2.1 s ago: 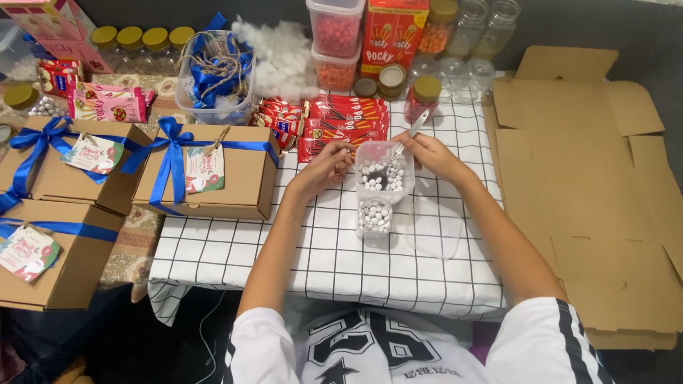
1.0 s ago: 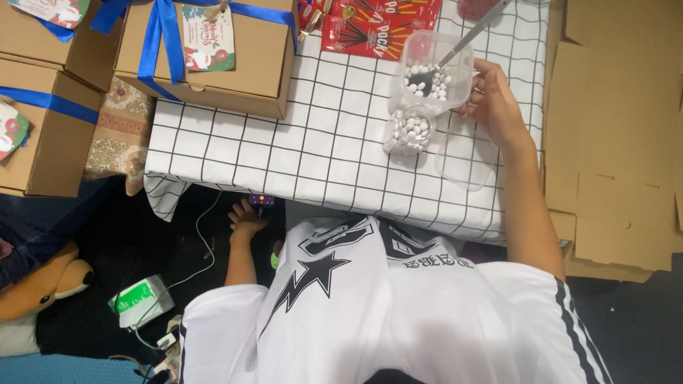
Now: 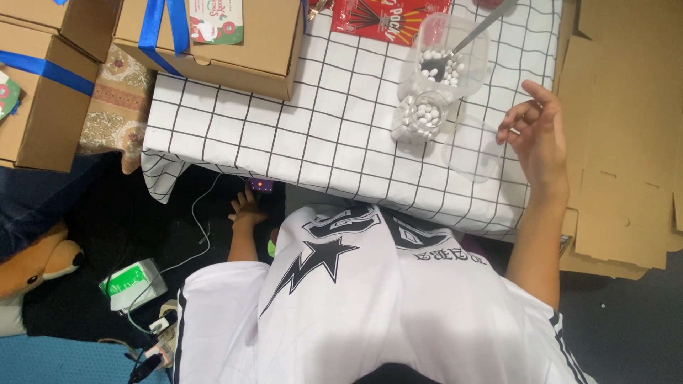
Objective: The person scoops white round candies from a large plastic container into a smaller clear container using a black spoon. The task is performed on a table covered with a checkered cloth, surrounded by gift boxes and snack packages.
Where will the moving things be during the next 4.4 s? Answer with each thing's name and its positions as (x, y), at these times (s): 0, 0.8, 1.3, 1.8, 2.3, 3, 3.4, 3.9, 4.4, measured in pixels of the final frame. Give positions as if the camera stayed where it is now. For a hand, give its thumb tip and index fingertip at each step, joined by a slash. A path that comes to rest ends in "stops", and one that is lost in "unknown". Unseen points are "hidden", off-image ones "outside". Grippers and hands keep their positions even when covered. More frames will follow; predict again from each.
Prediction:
left hand: (266, 218)/(246, 182) (274, 197)/(258, 181) (270, 203)/(258, 178) (273, 201)/(259, 178) (272, 202)/(259, 178) (273, 206)/(256, 177) (275, 197)/(260, 177) (270, 203)/(254, 181) (270, 202)/(248, 177)
right hand: (553, 110)/(524, 85) (555, 131)/(530, 100) (549, 131)/(523, 98) (550, 134)/(525, 103) stops

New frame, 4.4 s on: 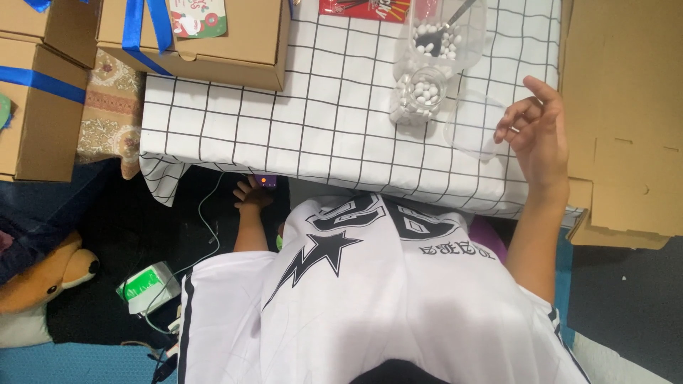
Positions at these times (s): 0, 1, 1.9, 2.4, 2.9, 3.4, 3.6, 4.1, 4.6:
left hand: (273, 199)/(249, 176) (274, 205)/(255, 178) (271, 205)/(250, 181) (314, 214)/(288, 226) (393, 134)/(406, 79) unknown
right hand: (555, 112)/(526, 81) (551, 115)/(524, 84) (550, 112)/(523, 83) (573, 91)/(547, 63) (640, 76)/(608, 26) unknown

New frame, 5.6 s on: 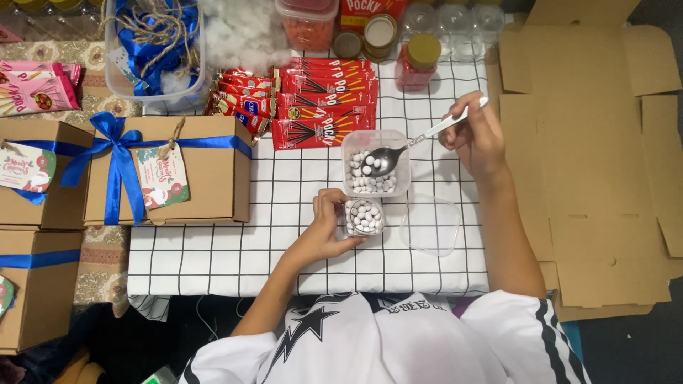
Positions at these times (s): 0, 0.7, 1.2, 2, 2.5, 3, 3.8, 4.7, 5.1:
dark metal spoon: (423, 137) (433, 184) (415, 147) (406, 153) (428, 168) (425, 147) (407, 153) (429, 169) (402, 153)
right hand: (479, 101)/(456, 113) (485, 168)/(459, 172) (452, 151)/(436, 146) (459, 121)/(436, 130) (497, 142)/(466, 149) (476, 151)/(451, 147) (459, 130)/(435, 138) (497, 153)/(465, 158) (446, 145)/(425, 147)

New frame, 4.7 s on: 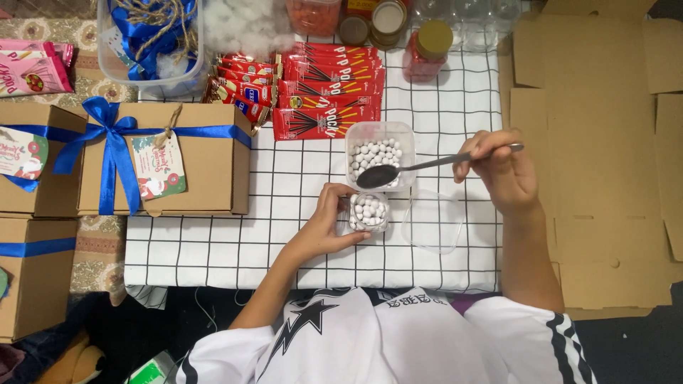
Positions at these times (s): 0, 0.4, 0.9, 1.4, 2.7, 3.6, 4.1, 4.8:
dark metal spoon: (435, 162) (408, 146) (414, 146) (430, 152) (420, 157) (429, 146) (416, 159) (441, 163)
right hand: (510, 149)/(476, 153) (456, 139)/(433, 140) (476, 119)/(449, 126) (503, 126)/(473, 130) (487, 137)/(457, 143) (496, 144)/(466, 145) (475, 147)/(446, 150) (521, 145)/(486, 149)

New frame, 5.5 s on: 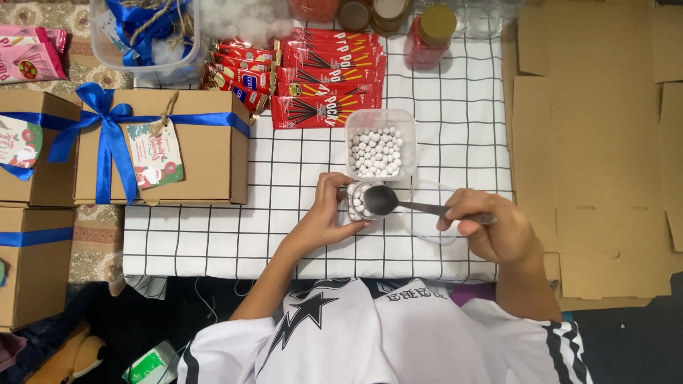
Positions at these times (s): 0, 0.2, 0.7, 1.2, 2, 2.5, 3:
dark metal spoon: (427, 208) (426, 213) (520, 176) (452, 155) stops
left hand: (370, 223)/(351, 183) (370, 224)/(351, 184) (333, 227)/(325, 178) (326, 109)/(327, 99) (328, 110)/(341, 103) (322, 105)/(342, 98) (322, 103)/(341, 97)
right hand: (462, 234)/(446, 217) (462, 235)/(448, 220) (578, 172)/(561, 175) (470, 191)/(465, 183) (430, 253)/(431, 197) unknown

